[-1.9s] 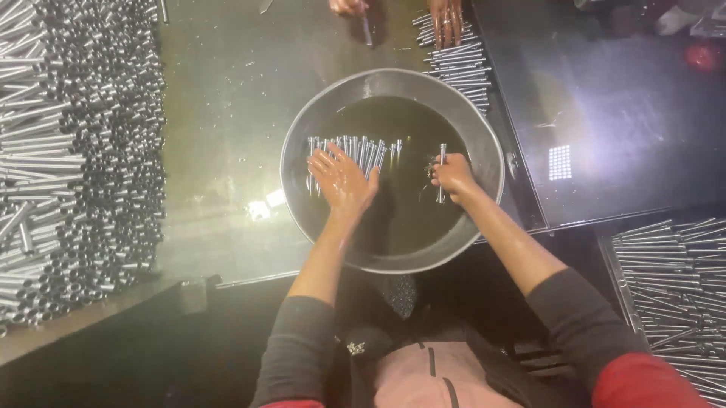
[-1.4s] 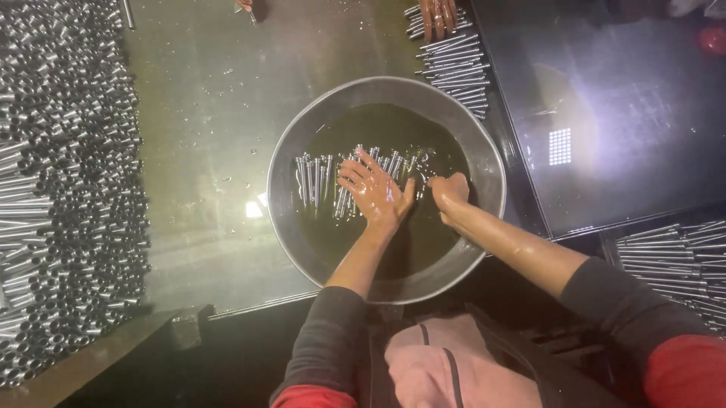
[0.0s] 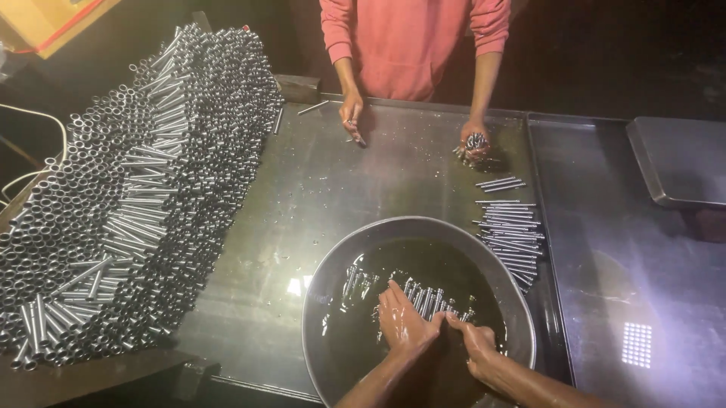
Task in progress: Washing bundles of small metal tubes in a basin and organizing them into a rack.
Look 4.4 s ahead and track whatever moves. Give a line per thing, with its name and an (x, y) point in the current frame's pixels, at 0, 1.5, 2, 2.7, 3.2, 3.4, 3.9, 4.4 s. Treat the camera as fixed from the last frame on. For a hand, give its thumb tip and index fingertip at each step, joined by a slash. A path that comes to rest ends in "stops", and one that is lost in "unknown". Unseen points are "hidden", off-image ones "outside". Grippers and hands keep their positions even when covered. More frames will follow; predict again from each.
left hand: (443, 312)/(390, 282) (433, 301)/(402, 301) (435, 299)/(397, 290) (435, 298)/(397, 290) (436, 307)/(399, 293) (435, 305)/(399, 291) (442, 309)/(395, 292) (444, 323)/(395, 288)
right hand: (447, 315)/(453, 330) (438, 301)/(441, 309) (439, 298)/(444, 308) (440, 299)/(465, 323) (440, 294)/(475, 330) (441, 298)/(473, 331) (445, 302)/(451, 313) (433, 318)/(459, 318)

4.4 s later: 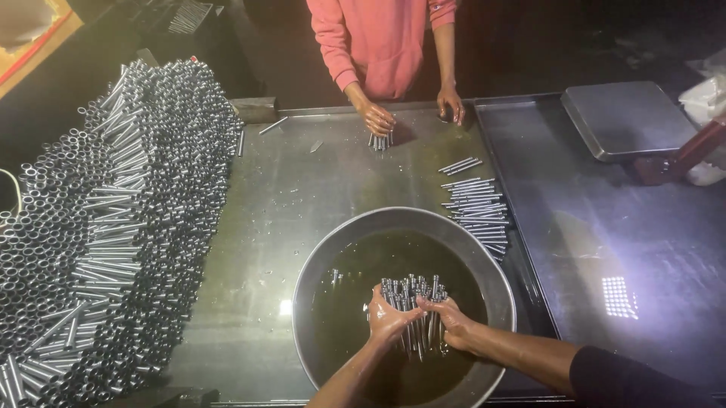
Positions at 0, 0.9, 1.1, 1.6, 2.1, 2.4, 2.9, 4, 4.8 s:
bundle of metal tubes: (413, 301) (406, 276) (405, 257) (421, 277) (436, 222) (416, 280) (444, 231) (419, 265) (418, 263)
left hand: (427, 304)/(378, 283) (409, 299)/(376, 262) (414, 283)/(376, 237) (419, 303)/(386, 255) (433, 267)/(384, 197) (413, 301)/(384, 269) (440, 280)/(397, 209) (418, 276)/(394, 241) (422, 279)/(379, 240)
right hand: (417, 301)/(443, 299) (404, 288)/(419, 277) (434, 275)/(430, 268) (424, 297)/(444, 281) (433, 258)/(485, 185) (416, 278)/(426, 248) (442, 262)/(493, 214) (422, 265)/(425, 281) (415, 276)/(451, 244)

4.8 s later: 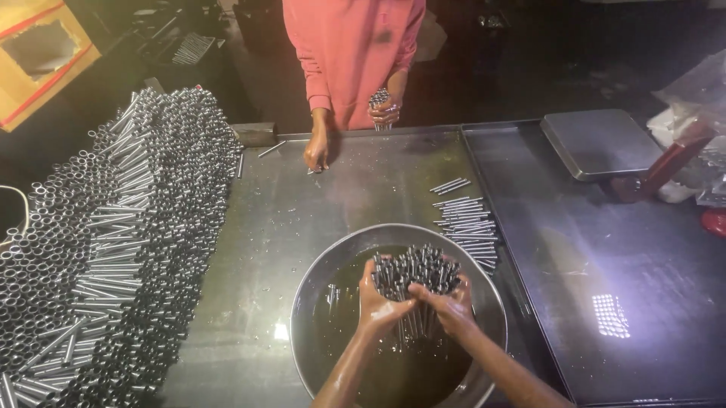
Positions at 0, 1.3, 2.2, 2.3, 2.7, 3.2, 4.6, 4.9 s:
bundle of metal tubes: (415, 279) (427, 250) (413, 286) (407, 283) (400, 263) (578, 315) (664, 362) (653, 361)
left hand: (420, 295)/(376, 257) (430, 279)/(396, 226) (420, 306)/(394, 269) (418, 300)/(385, 257) (411, 307)/(367, 234) (584, 365)/(535, 282) (665, 387)/(641, 332) (650, 395)/(625, 337)
right hand: (412, 292)/(447, 261) (414, 273)/(458, 224) (415, 294)/(441, 266) (412, 296)/(430, 273) (404, 303)/(455, 231) (571, 334)/(626, 283) (664, 392)/(676, 337) (669, 380)/(679, 339)

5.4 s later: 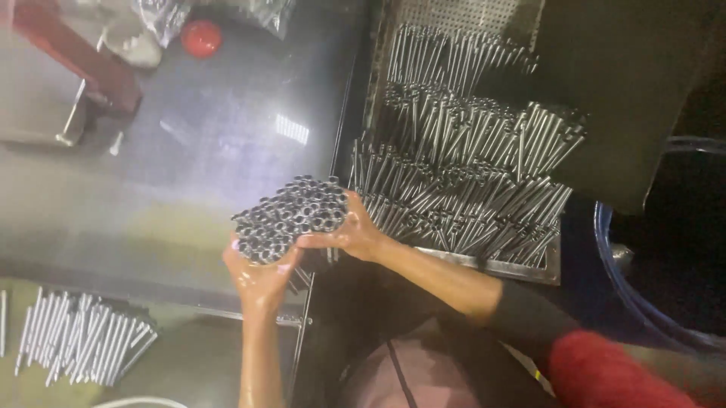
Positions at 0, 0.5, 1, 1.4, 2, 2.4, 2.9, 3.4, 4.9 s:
bundle of metal tubes: (290, 219) outside (438, 40) (434, 46) (419, 53) (434, 46) (442, 53) (440, 57) (436, 57)
left hand: (318, 236)/(281, 220) outside (437, 40)/(416, 28) (412, 60)/(394, 42) (389, 52)/(391, 58) (414, 67)/(434, 7) (476, 16)/(457, 31) (477, 22)/(446, 33) (435, 89)/(441, 81)
right hand: (317, 223)/(352, 175) outside/(541, 5) (434, 24)/(460, 40) (420, 43)/(460, 41) (414, 50)/(454, 47) (424, 54)/(463, 42) (436, 79)/(451, 76) (449, 82)/(452, 84) (492, 28)/(506, 35)

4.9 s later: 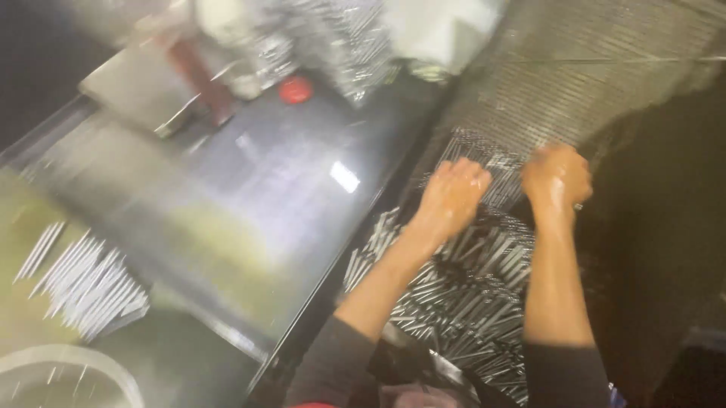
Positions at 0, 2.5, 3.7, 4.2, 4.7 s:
left hand: (474, 189)/(481, 185) outside outside outside outside
right hand: (542, 157)/(554, 166) (15, 375)/outside outside (119, 385)/(97, 385) outside/(99, 382)

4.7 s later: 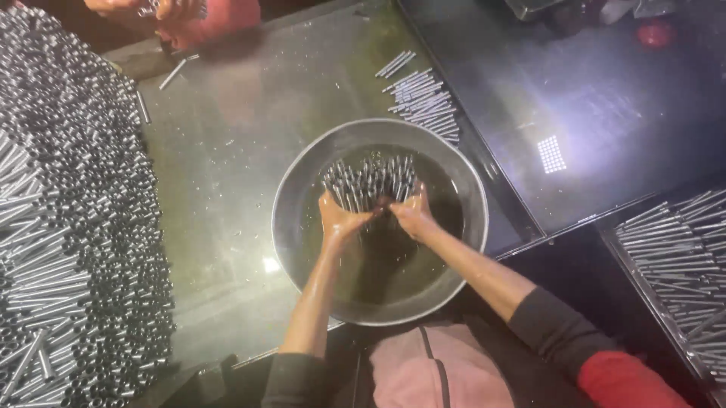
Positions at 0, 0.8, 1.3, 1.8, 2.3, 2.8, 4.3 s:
bundle of metal tubes: (370, 185) (369, 167) (373, 187) (618, 171) (592, 174) (588, 185) outside
left hand: (384, 210)/(355, 184) (396, 198)/(362, 165) (368, 178)/(378, 168) (607, 178)/(604, 164) (589, 189)/(590, 172) (594, 189)/(584, 178) outside
right hand: (396, 209)/(406, 187) (399, 209)/(416, 180) (417, 197)/(419, 202) (608, 179)/(617, 176) (599, 193)/(610, 178) (608, 180)/(595, 177) outside

